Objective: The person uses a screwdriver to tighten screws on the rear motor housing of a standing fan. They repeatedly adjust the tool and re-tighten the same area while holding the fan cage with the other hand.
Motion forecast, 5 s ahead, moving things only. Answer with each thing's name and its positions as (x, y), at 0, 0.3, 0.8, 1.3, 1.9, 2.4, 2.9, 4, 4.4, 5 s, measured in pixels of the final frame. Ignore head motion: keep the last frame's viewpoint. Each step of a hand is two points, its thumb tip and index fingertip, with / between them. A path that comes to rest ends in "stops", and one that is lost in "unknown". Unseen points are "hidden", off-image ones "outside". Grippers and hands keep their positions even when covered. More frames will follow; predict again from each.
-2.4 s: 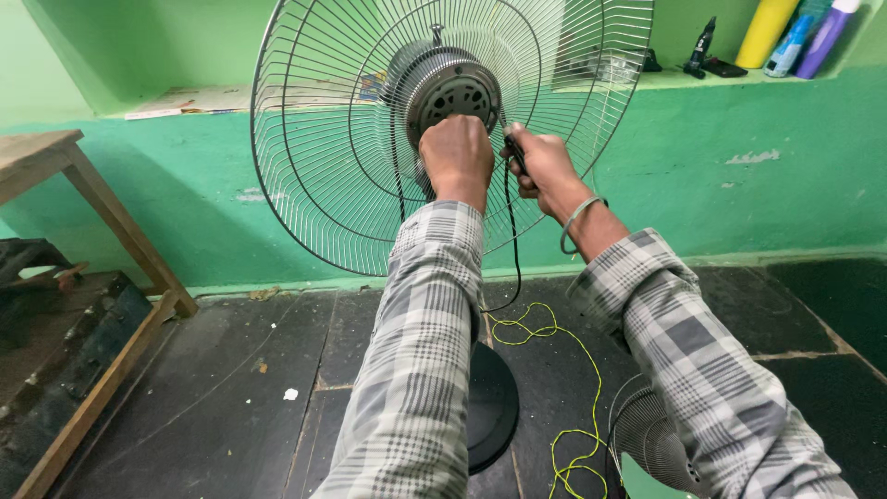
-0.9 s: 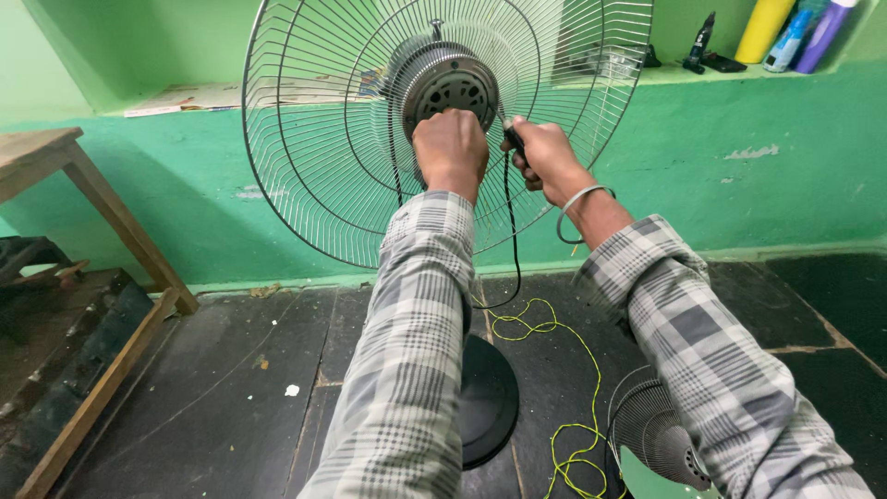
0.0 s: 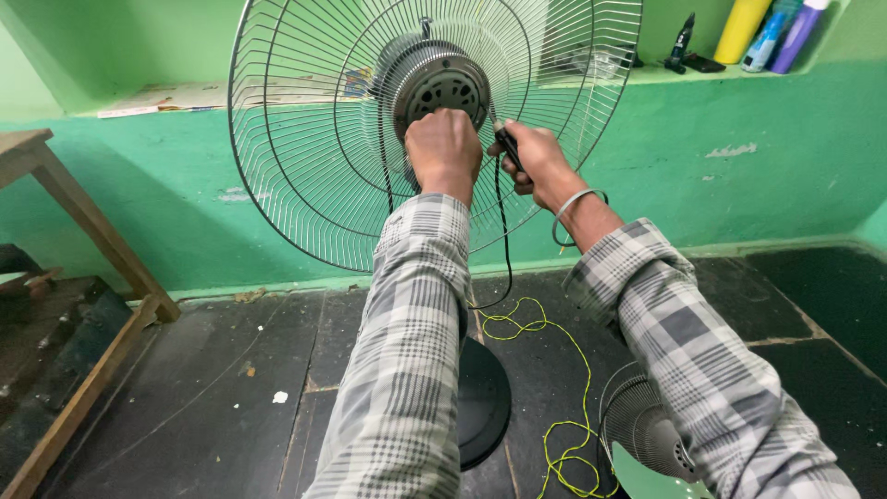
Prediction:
right hand: (509, 120)/(496, 151) (493, 126)/(507, 140) (494, 129)/(511, 143) (493, 130)/(505, 141) (501, 119)/(495, 143) (502, 125)/(489, 145) (504, 121)/(492, 143) (511, 115)/(499, 140) (497, 119)/(506, 143) (508, 118)/(497, 151)

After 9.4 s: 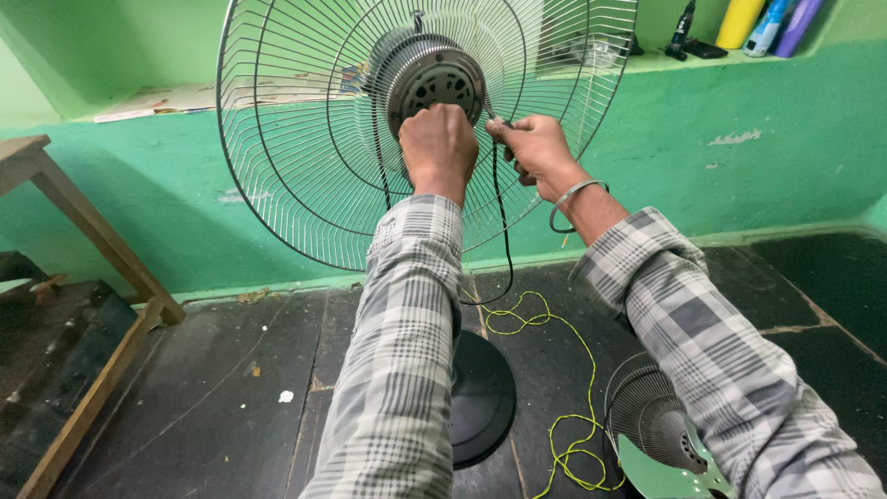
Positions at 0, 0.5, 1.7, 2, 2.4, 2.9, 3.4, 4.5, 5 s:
black-handled screwdriver: (504, 125) (504, 124) (502, 166) (503, 167) (509, 238) hidden hidden (488, 345) (498, 315)
standing fan with wire cage: (438, 93) (438, 92) (439, 87) (439, 86) (420, 39) hidden hidden (425, 84) (425, 84)
left hand: (453, 120)/(451, 141) (454, 123)/(452, 141) (456, 115)/(454, 130) (453, 115)/(453, 131) (435, 64)/(436, 74) (424, 48)/(421, 65) (417, 28)/(411, 51) (451, 149)/(410, 137) (485, 308)/(476, 295)
right hand: (491, 120)/(500, 141) (495, 114)/(509, 142) (481, 92)/(477, 120) (486, 93)/(481, 113) (487, 175)/(480, 192) (467, 325)/(474, 324) (480, 378)/(487, 368) (493, 302)/(468, 305) (526, 279)/(504, 271)

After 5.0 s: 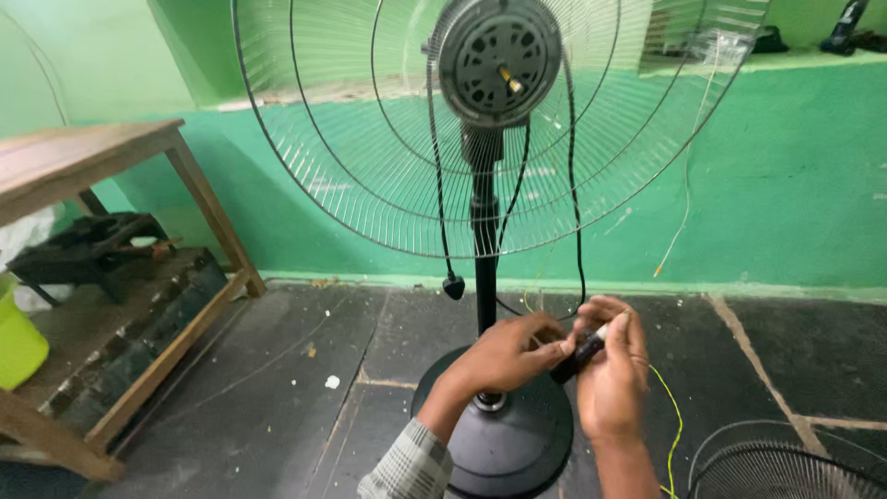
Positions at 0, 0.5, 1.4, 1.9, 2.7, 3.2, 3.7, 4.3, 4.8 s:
black-handled screwdriver: (582, 352) (577, 305) (599, 183) (592, 160) (592, 154) (586, 163) (598, 165) (593, 151) (587, 173)
standing fan with wire cage: (499, 64) (499, 64) (499, 64) (535, 85) (526, 84) (522, 86) (532, 88) (539, 92) (542, 91)
left hand: (567, 341)/(558, 323) (567, 333)/(561, 336) (444, 226)/(405, 197) (446, 226)/(398, 187) (446, 225)/(397, 183) (438, 222)/(398, 187) (424, 212)/(411, 190) (432, 221)/(416, 184) (427, 208)/(422, 182)
right hand: (626, 318)/(599, 302) (593, 334)/(573, 285) (589, 179)/(582, 170) (574, 160)/(576, 143) (576, 157)/(579, 141) (578, 142)/(571, 160) (582, 138)/(566, 160) (575, 150)/(576, 168) (581, 148)/(564, 175)

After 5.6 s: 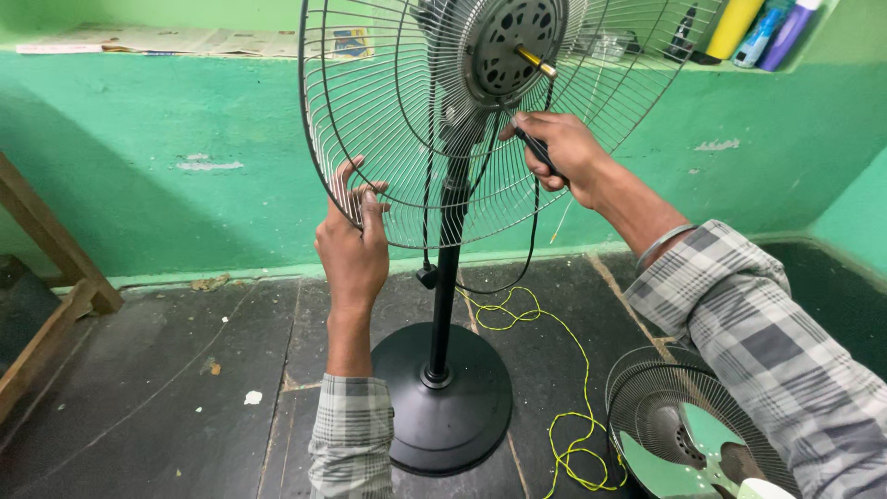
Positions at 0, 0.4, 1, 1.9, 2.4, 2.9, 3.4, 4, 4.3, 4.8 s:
black-handled screwdriver: (532, 144) (535, 144) (535, 139) (522, 138) (512, 127) (520, 130) (529, 128) (526, 145) (518, 132) (519, 129)
left hand: (368, 192)/(356, 159) (365, 191)/(354, 159) (364, 195)/(354, 163) (348, 194)/(329, 128) (344, 187)/(324, 129) (345, 184)/(323, 127) (345, 189)/(326, 127) stops
right hand: (522, 113)/(504, 141) (524, 110)/(504, 141) (527, 108)/(499, 138) (519, 112)/(502, 145) (502, 129)/(518, 137) (502, 127)/(527, 131) (506, 127)/(534, 128) (516, 123)/(513, 143) (511, 123)/(512, 142) (508, 121)/(522, 155)

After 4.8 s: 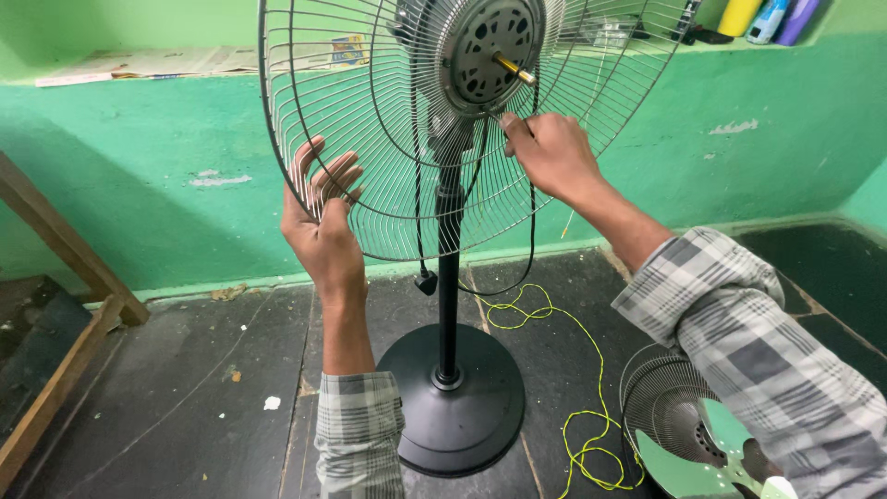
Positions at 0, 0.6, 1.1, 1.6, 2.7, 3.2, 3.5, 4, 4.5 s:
right hand: (501, 117)/(518, 151) (507, 121)/(537, 138) (507, 122)/(538, 140) (507, 122)/(542, 136) (510, 122)/(536, 117) stops

